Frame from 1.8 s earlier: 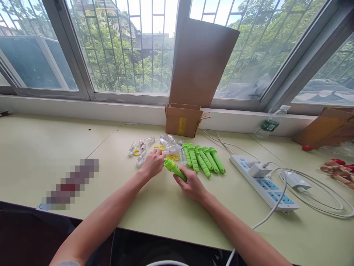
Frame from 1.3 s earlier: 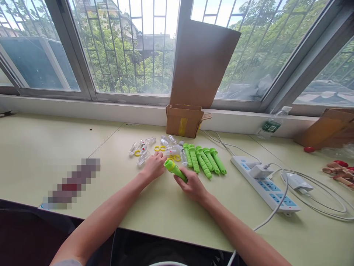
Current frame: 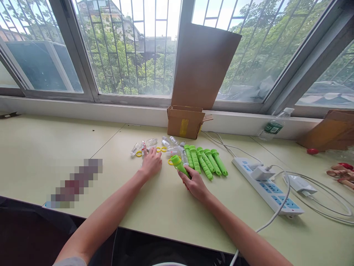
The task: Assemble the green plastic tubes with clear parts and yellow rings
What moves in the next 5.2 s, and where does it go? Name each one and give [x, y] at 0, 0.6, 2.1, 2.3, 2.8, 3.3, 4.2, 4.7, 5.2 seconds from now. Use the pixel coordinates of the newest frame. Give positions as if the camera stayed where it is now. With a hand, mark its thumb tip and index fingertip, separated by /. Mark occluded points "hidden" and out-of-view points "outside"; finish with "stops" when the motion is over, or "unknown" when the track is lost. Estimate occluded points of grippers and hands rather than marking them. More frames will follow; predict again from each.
small clear and white insert: hidden hidden [164, 150] [164, 151] [166, 153] [168, 155] [168, 155] [170, 155] [176, 150]
left hand: [161, 160]/[161, 156] [156, 156]/[159, 154] [167, 154]/[167, 147] [168, 153]/[167, 147] [167, 151]/[166, 146] [167, 151]/[166, 147] [171, 155]/[168, 151] [172, 156]/[170, 150] [164, 162]/[160, 155]
right hand: [180, 173]/[182, 177] [179, 173]/[181, 176] [178, 174]/[179, 176] [178, 173]/[178, 175] [178, 174]/[177, 175] [178, 174]/[178, 176] [180, 174]/[180, 171] [179, 174]/[180, 167] [183, 170]/[183, 169]

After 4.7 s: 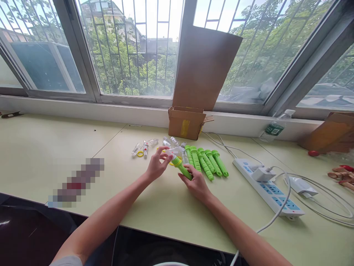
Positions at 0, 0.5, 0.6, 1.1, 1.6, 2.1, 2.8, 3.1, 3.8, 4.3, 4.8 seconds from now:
small clear and white insert: [171, 155] [177, 151] [177, 151] [175, 153] [169, 156] [166, 162] hidden hidden hidden hidden hidden
clear plastic cap: hidden hidden hidden [154, 149] [156, 150] [162, 159] [163, 160] stops
left hand: [173, 157]/[171, 150] [165, 162]/[161, 156] [160, 168]/[154, 162] [156, 146]/[156, 148] [155, 144]/[155, 150] [167, 154]/[164, 158] [166, 154]/[164, 159] [167, 155]/[164, 159] [167, 155]/[164, 160] stops
right hand: [180, 175]/[181, 167] [184, 170]/[184, 169] [184, 171]/[184, 169] [183, 171]/[182, 170] [181, 174]/[179, 171] [180, 177]/[181, 170] [181, 177]/[181, 173] [180, 177]/[179, 173] [180, 179]/[181, 174] stops

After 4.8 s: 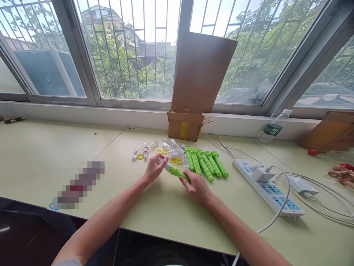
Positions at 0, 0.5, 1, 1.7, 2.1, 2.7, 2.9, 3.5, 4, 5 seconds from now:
green plastic tube: [181, 175] [181, 176] [182, 176] [182, 176] [183, 177] [181, 177] [181, 179] [181, 178] [181, 178] [181, 182]
clear plastic cap: [164, 164] [164, 164] [164, 164] [165, 170] [166, 170] [165, 170] [165, 170] [164, 169] [165, 170] [165, 172]
left hand: [168, 159]/[165, 163] [168, 159]/[165, 164] [168, 158]/[166, 163] [167, 159]/[162, 169] [167, 159]/[161, 168] [165, 158]/[161, 169] [166, 159]/[161, 170] [163, 158]/[160, 168] [165, 157]/[161, 169] [165, 158]/[158, 170]
right hand: [180, 178]/[181, 178] [180, 181]/[182, 181] [180, 180]/[180, 179] [181, 180]/[179, 177] [180, 180]/[179, 178] [179, 181]/[177, 177] [179, 181]/[177, 186] [180, 181]/[178, 177] [179, 182]/[177, 184] [178, 182]/[178, 189]

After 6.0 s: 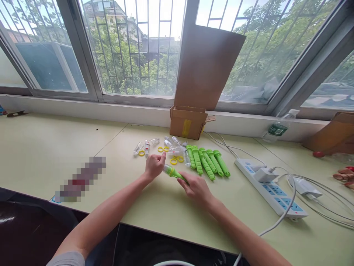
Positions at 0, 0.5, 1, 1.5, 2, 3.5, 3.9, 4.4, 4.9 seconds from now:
left hand: [166, 153]/[158, 166] [165, 155]/[160, 168] [165, 151]/[164, 165] [165, 153]/[159, 167] [166, 153]/[164, 164] [164, 151]/[160, 166] [165, 151]/[160, 165] [164, 155]/[161, 169] [172, 162]/[164, 169]
right hand: [179, 179]/[177, 176] [180, 178]/[178, 188] [181, 177]/[179, 168] [179, 179]/[176, 182] [181, 178]/[180, 169] [177, 180]/[176, 188] [178, 178]/[175, 183] [177, 181]/[178, 189] [179, 181]/[175, 180]

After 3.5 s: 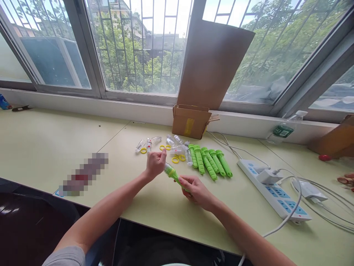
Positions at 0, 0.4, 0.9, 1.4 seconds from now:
left hand: [166, 150]/[162, 165] [168, 149]/[162, 163] [167, 153]/[163, 167] [174, 161]/[166, 167]
right hand: [180, 178]/[178, 186] [180, 177]/[177, 182] [179, 179]/[180, 188] [181, 180]/[177, 179]

